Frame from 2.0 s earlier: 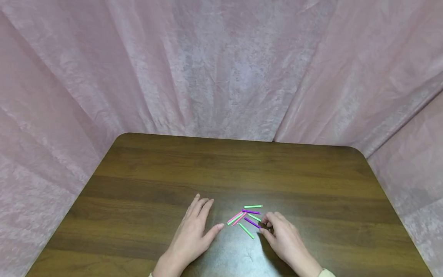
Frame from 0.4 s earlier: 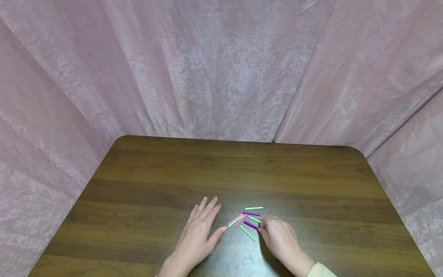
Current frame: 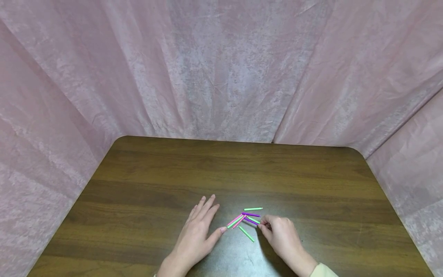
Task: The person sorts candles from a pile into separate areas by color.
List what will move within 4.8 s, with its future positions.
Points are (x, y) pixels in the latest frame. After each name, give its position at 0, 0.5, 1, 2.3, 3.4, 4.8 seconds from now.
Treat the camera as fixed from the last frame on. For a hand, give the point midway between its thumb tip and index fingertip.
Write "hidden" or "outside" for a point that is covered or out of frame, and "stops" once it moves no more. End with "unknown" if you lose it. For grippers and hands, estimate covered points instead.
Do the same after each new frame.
purple candle: (251, 222) (253, 219) (255, 208) (250, 194) (245, 190) (245, 190)
right hand: (258, 225) (257, 220) (260, 209) (255, 193) (250, 188) (250, 189)

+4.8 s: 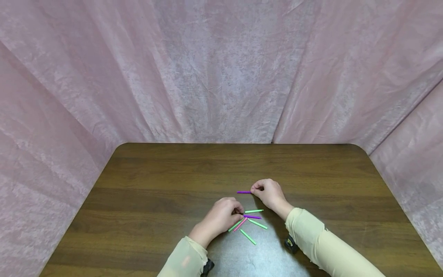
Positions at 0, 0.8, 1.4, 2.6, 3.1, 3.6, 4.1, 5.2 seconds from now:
purple candle: (253, 217) (253, 217) (253, 217) (253, 215) (251, 210) (249, 208) (248, 206) (243, 196)
left hand: (240, 215) (241, 215) (241, 216) (242, 216) (239, 211) (239, 210) (239, 206) (234, 195)
right hand: (249, 190) (257, 194) (259, 201) (262, 206) (264, 207) (264, 207) (264, 212) (263, 222)

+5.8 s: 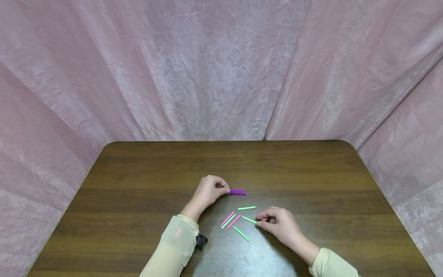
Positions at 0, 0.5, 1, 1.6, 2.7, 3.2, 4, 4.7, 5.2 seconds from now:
green candle: (251, 221) (251, 221) (251, 221) (251, 221) (250, 221) (250, 219) (253, 218) (257, 215) (260, 212)
left hand: (227, 190) (228, 189) (228, 189) (228, 190) (228, 190) (229, 189) (230, 195) (233, 204) (234, 211)
right hand: (255, 221) (254, 221) (254, 222) (255, 223) (256, 222) (256, 221) (259, 220) (263, 217) (267, 213)

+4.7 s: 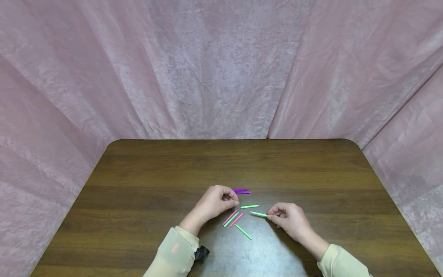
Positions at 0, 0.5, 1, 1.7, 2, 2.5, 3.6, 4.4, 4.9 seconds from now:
green candle: (260, 214) (263, 210) (268, 207) (271, 203) stops
green candle: (244, 232) (244, 232) (244, 232) (244, 232) (244, 232) (244, 232) (244, 232) (247, 228) (250, 224)
left hand: (236, 202) (236, 209) (235, 215) (236, 221) (236, 223) (236, 224) (235, 226) (236, 225) (236, 221)
right hand: (266, 216) (270, 212) (274, 208) (277, 203) stops

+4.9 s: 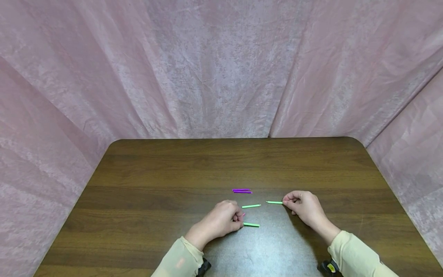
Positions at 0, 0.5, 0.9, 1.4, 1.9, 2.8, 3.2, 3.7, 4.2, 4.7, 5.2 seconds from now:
green candle: (251, 225) (254, 219) (257, 215) (262, 210) (267, 208) (275, 205) stops
left hand: (238, 222) (241, 218) (244, 214) (250, 210) (254, 207) (264, 204) stops
right hand: (281, 202) (280, 202) (279, 206) (276, 214) (272, 219) (266, 221) stops

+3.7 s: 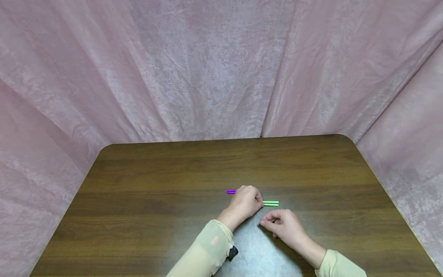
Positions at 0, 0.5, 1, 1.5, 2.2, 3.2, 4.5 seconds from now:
left hand: (258, 204) (258, 204) (256, 203) (255, 204) (249, 212) (240, 219) (230, 222)
right hand: (259, 223) (259, 222) (259, 222) (258, 220) (257, 216) (251, 208) (248, 211)

